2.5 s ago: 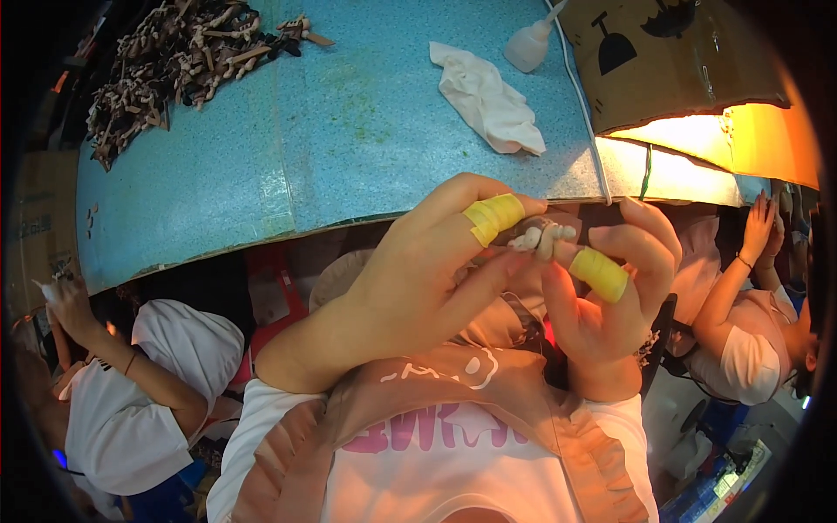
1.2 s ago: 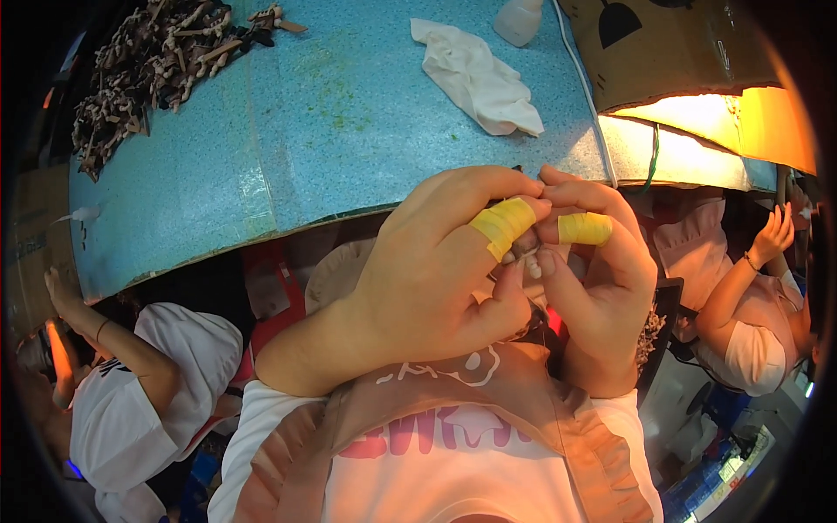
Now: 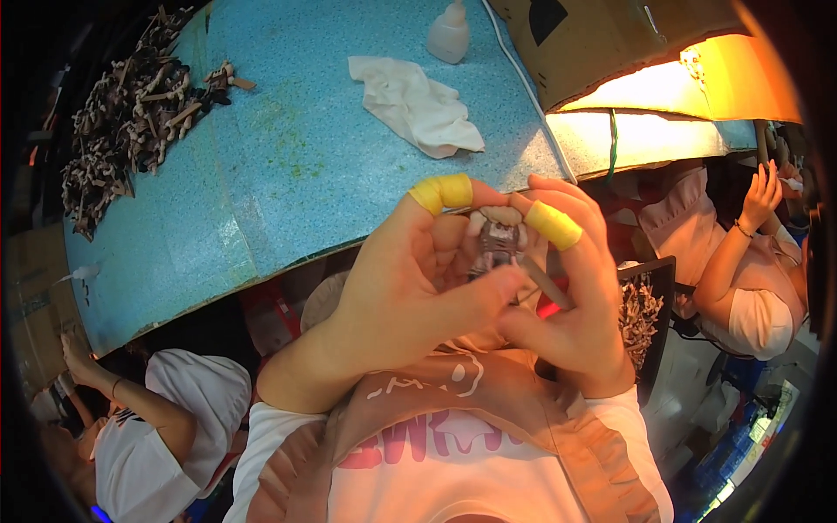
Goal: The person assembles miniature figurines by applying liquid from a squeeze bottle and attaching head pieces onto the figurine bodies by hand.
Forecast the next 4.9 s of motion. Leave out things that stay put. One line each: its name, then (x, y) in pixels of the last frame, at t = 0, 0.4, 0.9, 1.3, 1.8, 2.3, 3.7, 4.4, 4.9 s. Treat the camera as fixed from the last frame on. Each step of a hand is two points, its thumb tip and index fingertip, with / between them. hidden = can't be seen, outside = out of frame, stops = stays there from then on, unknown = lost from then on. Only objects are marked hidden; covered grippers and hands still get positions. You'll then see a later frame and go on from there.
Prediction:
miniature figurine body with sword: (498, 248) (528, 250) (447, 226) (407, 197) (402, 188) (408, 211) (444, 259) (428, 240) (355, 181)
small beige head piece: (500, 214) (527, 214) (446, 196) (412, 172) hidden hidden (443, 214) (402, 229) (332, 177)
left hand: (518, 287)/(499, 181) (524, 308)/(515, 193) (447, 274)/(432, 177) (409, 242)/(395, 160) (384, 233)/(383, 156) (379, 250)/(383, 165) (443, 331)/(421, 180) (395, 262)/(416, 155) (339, 180)/(354, 131)
right hand: (491, 310)/(526, 206) (530, 313)/(540, 196) (460, 287)/(473, 190) (427, 258)/(435, 166) (426, 258)/(438, 160) (428, 270)/(450, 184) (452, 338)/(467, 208) (436, 255)/(432, 205) (461, 228)/(508, 113)

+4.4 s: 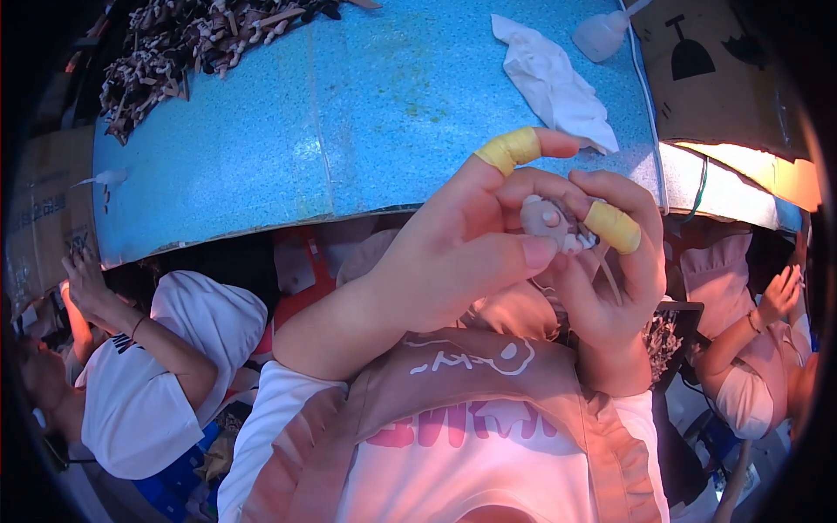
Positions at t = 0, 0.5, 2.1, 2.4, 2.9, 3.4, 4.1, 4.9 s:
translucent squeeze bottle: (600, 35) (600, 35) (688, 278) (680, 376) (620, 391) (616, 393) (630, 385) (676, 340)
miniature figurine body with sword: (560, 231) (498, 146) hidden hidden hidden hidden hidden hidden
miniature figurine body with sword: outside outside (496, 192) (525, 193) (523, 209) (519, 213) (524, 217) (518, 198)
small beige head piece: (535, 212) (473, 133) hidden hidden hidden hidden hidden hidden
left hand: (546, 249)/(559, 142) (494, 140)/(501, 93) (529, 215)/(554, 163) (555, 218)/(543, 149) (535, 227)/(532, 170) (536, 228)/(532, 173) (539, 232)/(537, 177) (536, 221)/(518, 143)
right hand: (550, 246)/(575, 199) (583, 227)/(656, 139) (704, 312)/(694, 229) (670, 405)/(707, 368) (599, 395)/(632, 412) (603, 405)/(625, 421) (615, 399)/(641, 401) (693, 362)/(695, 321)

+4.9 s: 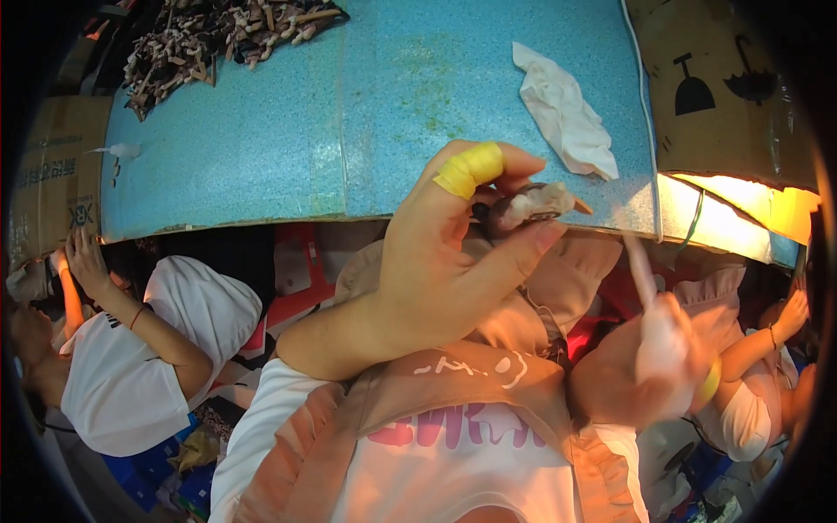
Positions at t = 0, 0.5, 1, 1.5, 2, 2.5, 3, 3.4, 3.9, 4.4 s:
translucent squeeze bottle: (662, 350) (595, 71) (614, 80) stops
miniature figurine body with sword: (526, 208) (480, 190) (498, 192) (512, 218) (580, 304) (570, 276) (582, 267) (575, 283) (564, 294) (579, 254)
small beige head piece: hidden hidden hidden hidden (623, 240) (643, 277) (615, 271) (588, 294) (570, 312) (587, 248)
left hand: (537, 235)/(527, 163) (493, 224)/(486, 167) (511, 214)/(493, 149) (519, 242)/(524, 187) (575, 335)/(607, 279) (563, 308)/(588, 256) (560, 295)/(584, 243) (563, 305)/(597, 258) (550, 313)/(588, 264) (544, 268)/(567, 227)
right hand: (678, 372)/(681, 335) (588, 92)/(613, 73) (679, 112)/(672, 104) (728, 181)/(714, 166) (616, 253)/(626, 218) (630, 301)/(662, 273) (597, 291)/(634, 275) (577, 300)/(602, 297) (577, 312)/(595, 283) (576, 291)/(607, 250)

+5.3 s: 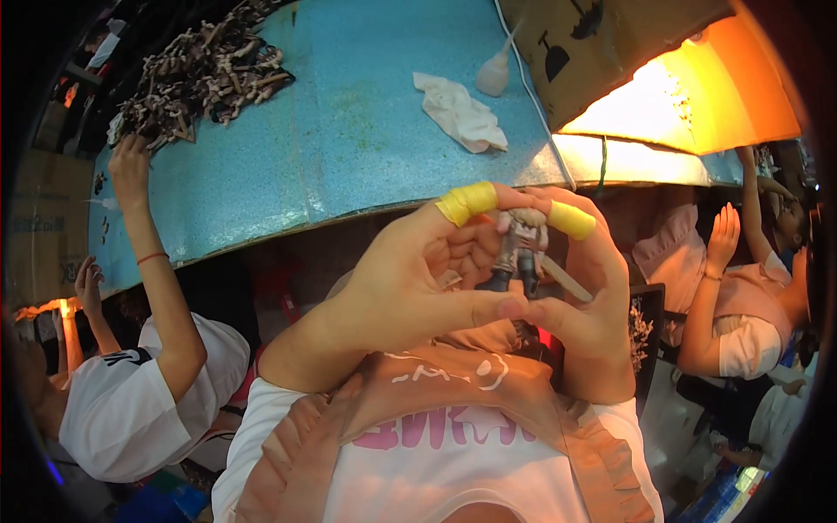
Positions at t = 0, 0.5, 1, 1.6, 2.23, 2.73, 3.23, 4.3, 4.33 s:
translucent squeeze bottle: (493, 75) (493, 75) (493, 75) (493, 75) (493, 75) (489, 77) (492, 80) (516, 113) (530, 129)
miniature figurine body with sword: (521, 250) (462, 257) (466, 187) (465, 182) hidden hidden hidden hidden hidden
small beige head piece: (527, 217) (457, 226) (465, 160) (465, 157) hidden hidden hidden hidden hidden
pile of figurine bodies: (203, 78) (203, 78) (203, 78) (203, 78) (203, 78) (210, 88) (226, 104) (201, 95) (203, 87)
left hand: (524, 319)/(530, 201) (467, 313)/(466, 204) (473, 235)/(462, 150) (469, 217)/(461, 142) outside (288, 40)/(277, 28) outside/(274, 6) (334, 63)/(334, 43) (340, 69)/(341, 47)
right hand: (526, 315)/(538, 205) (466, 307)/(474, 209) (478, 246)/(478, 152) (475, 247)/(479, 153) (477, 152)/(489, 105) (476, 132)/(485, 93) (484, 129)/(493, 97) (494, 159)/(503, 131) (499, 167)/(507, 144)

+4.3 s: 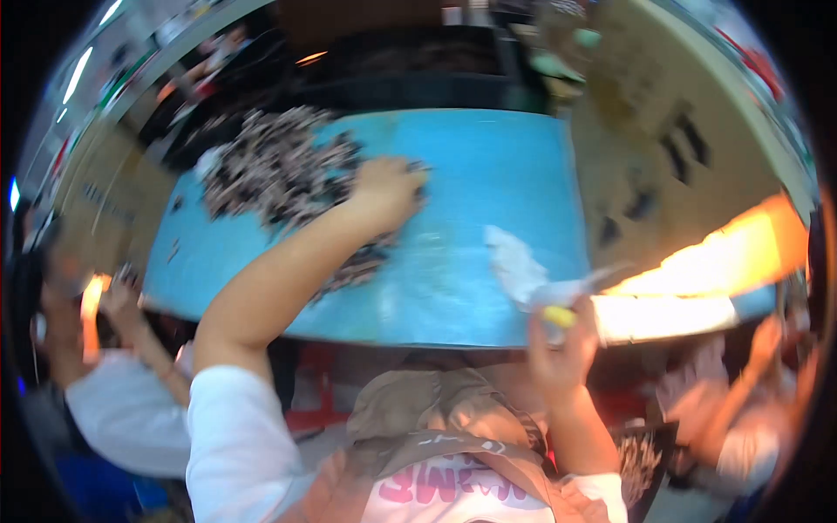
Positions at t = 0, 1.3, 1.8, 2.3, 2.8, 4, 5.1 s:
translucent squeeze bottle: (560, 299) (577, 385) (629, 429) (568, 457) (563, 454) (571, 442) (559, 276)
miniature figurine body with sword: hidden (466, 327) (535, 338) (526, 356) (526, 357) (518, 351) (456, 182)
pile of figurine bodies: (294, 183) (307, 203) stops
left hand: (414, 199)/(418, 176) (450, 315)/(477, 306) (535, 367)/(545, 323) (531, 381)/(544, 338) (527, 377)/(541, 337) (520, 369)/(533, 331) (469, 198)/(464, 175)
right hand: (533, 320)/(542, 303) (560, 386)/(556, 340) (616, 438)/(638, 406) (571, 480)/(583, 473) (565, 481)/(576, 475) (571, 462)/(585, 456) (559, 288)/(565, 268)

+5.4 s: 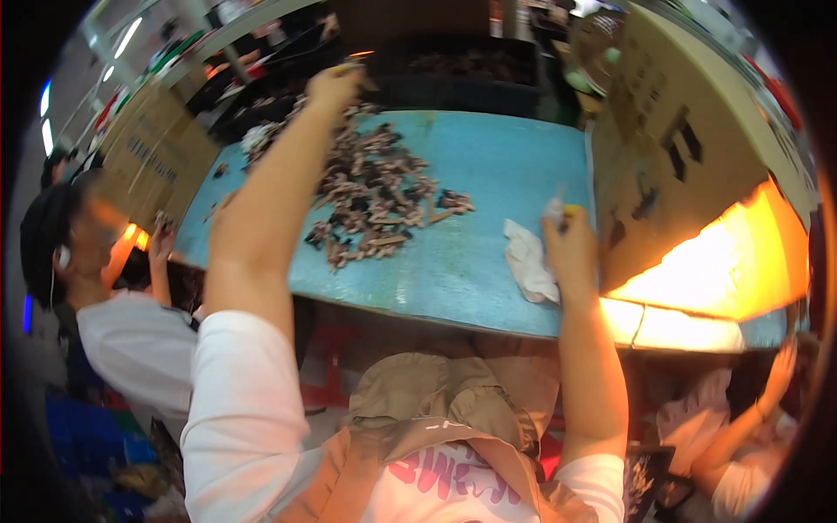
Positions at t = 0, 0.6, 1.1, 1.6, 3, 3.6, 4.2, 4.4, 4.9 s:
miniature figurine body with sword: (356, 75) (452, 279) (460, 123) (416, 161) (531, 350) (532, 357) (534, 358) (537, 358) (545, 344)
small beige head piece: hidden hidden hidden (648, 349) (544, 355) (534, 366) (538, 368) (541, 360) (550, 339)
left hand: (361, 71)/(358, 72) (462, 295)/(466, 270) (460, 133)/(453, 123) (420, 174)/(425, 165) (519, 365)/(537, 330) (519, 371)/(540, 339) (522, 364)/(546, 340) (522, 365)/(547, 340) (540, 348)/(556, 326)
right hand: (547, 216)/(561, 211) (653, 247)/(647, 242) (654, 227)/(647, 220) (660, 343)/(655, 325) (541, 369)/(549, 359) (539, 375)/(551, 352) (545, 370)/(555, 353) (546, 368)/(556, 351) (532, 373)/(564, 338)

